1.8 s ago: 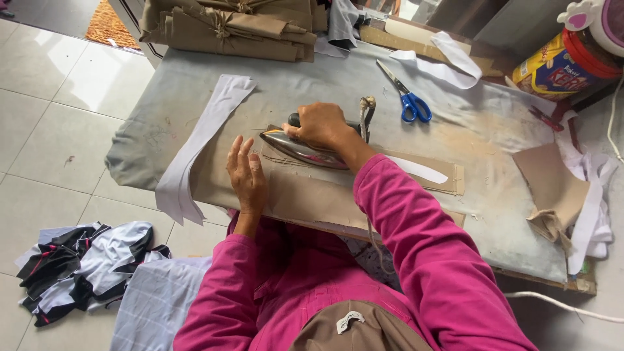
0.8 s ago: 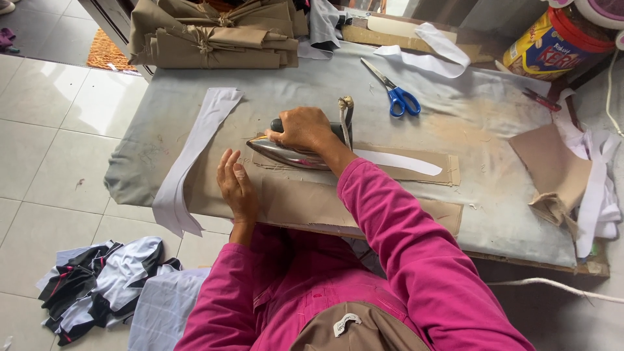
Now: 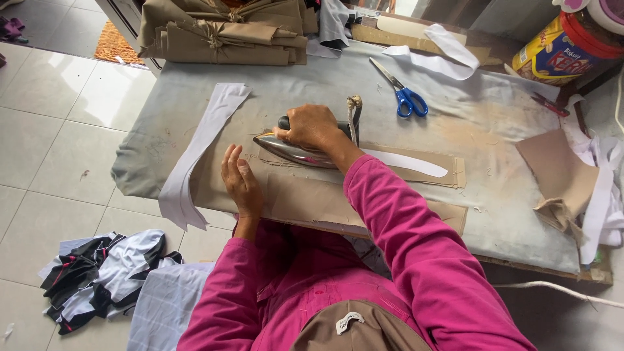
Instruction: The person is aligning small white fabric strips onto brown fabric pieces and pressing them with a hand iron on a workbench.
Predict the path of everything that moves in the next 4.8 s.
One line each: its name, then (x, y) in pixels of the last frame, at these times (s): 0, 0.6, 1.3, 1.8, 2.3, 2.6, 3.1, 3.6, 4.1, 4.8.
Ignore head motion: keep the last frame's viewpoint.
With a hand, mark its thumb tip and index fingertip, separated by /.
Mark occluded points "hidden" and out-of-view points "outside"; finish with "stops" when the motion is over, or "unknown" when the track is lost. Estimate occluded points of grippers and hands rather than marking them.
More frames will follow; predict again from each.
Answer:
metal hand iron with dark handle: (306, 146) (351, 154) (409, 157) (416, 159) (435, 162) (442, 161) (464, 158) (402, 163) (457, 162) (520, 105)
left hand: (238, 162)/(240, 146) (284, 160)/(275, 143) (283, 160)/(270, 143) (286, 159)/(268, 142) (285, 159)/(268, 143) (284, 160)/(269, 144) (282, 163)/(263, 142) (281, 164)/(266, 144) (283, 162)/(267, 145) (273, 182)/(264, 170)
right hand: (274, 132)/(294, 124) (327, 143)/(344, 135) (402, 122)/(407, 135) (414, 125)/(417, 133) (436, 128)/(439, 138) (443, 128)/(445, 140) (471, 123)/(471, 136) (388, 132)/(397, 145) (442, 137)/(461, 140) (563, 110)/(546, 120)

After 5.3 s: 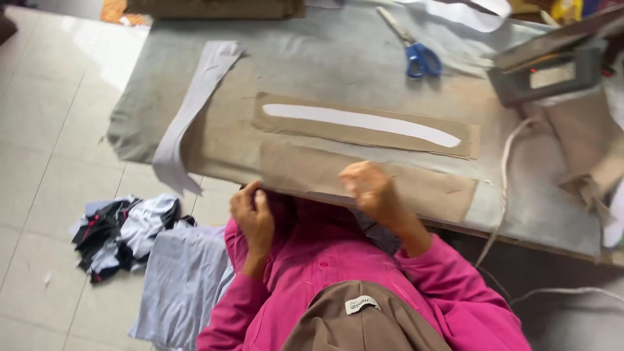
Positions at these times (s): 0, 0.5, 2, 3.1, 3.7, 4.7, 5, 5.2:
long brown fabric piece: (353, 179) (369, 182) (329, 196) (369, 124) stops
white fabric strip with angled ends: (188, 111) (188, 111) (188, 111) (188, 111) (207, 63) (324, 163) (353, 161) (333, 152)
left hand: (261, 193)/(257, 182) (270, 193)/(268, 176) (259, 196)/(260, 194) (215, 121)/(190, 99) (202, 85)/(189, 69) (314, 153)/(312, 133) (299, 148)/(303, 133) (287, 136)/(298, 131)
right hand: (348, 181)/(344, 177) (275, 180)/(274, 174) (421, 192)/(412, 182) (456, 159)/(484, 142) (460, 189)/(480, 177) (372, 181)/(339, 172) (386, 164)/(384, 161) (405, 161)/(408, 163)

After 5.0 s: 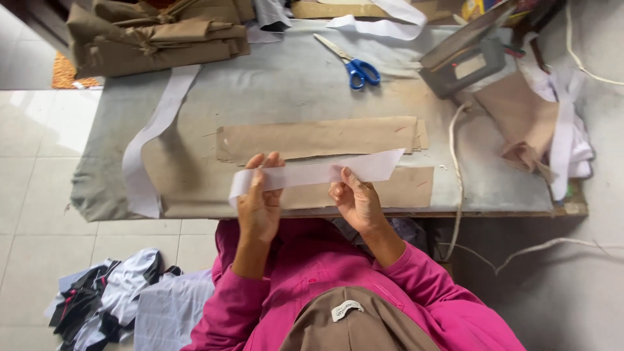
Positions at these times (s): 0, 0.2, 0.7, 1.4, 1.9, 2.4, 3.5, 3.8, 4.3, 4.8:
white fabric strip with angled ends: (312, 174) (298, 168) (311, 139) (315, 135) (318, 135) (320, 136) (323, 138) stops
left hand: (259, 172)/(260, 158) (247, 163)/(257, 157) (233, 142)/(229, 143) (260, 162)/(245, 149) (261, 162)/(250, 150) (262, 160)/(252, 150) (255, 168)/(250, 153) (256, 167)/(250, 153) (260, 167)/(248, 146) (260, 166)/(249, 147)
right hand: (344, 170)/(341, 168) (361, 164)/(364, 165) (389, 137)/(389, 138) (402, 129)/(400, 123) (405, 133)/(414, 125) (403, 135)/(411, 131) (416, 151)/(403, 133) stops

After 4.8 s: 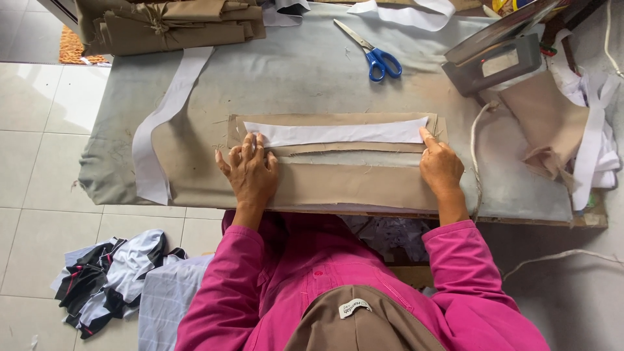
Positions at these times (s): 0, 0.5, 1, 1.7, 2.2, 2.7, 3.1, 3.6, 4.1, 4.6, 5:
metal hand iron with dark handle: (493, 56) (493, 56) (493, 48) (392, 128) (403, 130) (342, 135) (282, 130) (268, 139) (270, 140) (279, 143) (333, 135)
white fabric strip with angled ends: (336, 134) (344, 130) (353, 125) (351, 145) stops
left hand: (270, 155)/(260, 135) (272, 153)/(261, 133) (272, 155)/(264, 133) (270, 152)/(260, 132) (271, 154)/(261, 134) (270, 156)/(256, 132) (248, 168)/(236, 151) (306, 246)/(310, 237) (300, 247)/(305, 240) (294, 247)/(297, 240) (264, 201)/(263, 192)
right hand: (431, 151)/(421, 130) (443, 142)/(434, 121) (498, 58)/(509, 53) (374, 127)/(386, 107) (382, 131)/(396, 114) (318, 132)/(333, 116) (248, 122)/(269, 104) (230, 137)/(252, 117) (232, 132)/(254, 118) (241, 136)/(265, 123) (301, 126)/(322, 113)

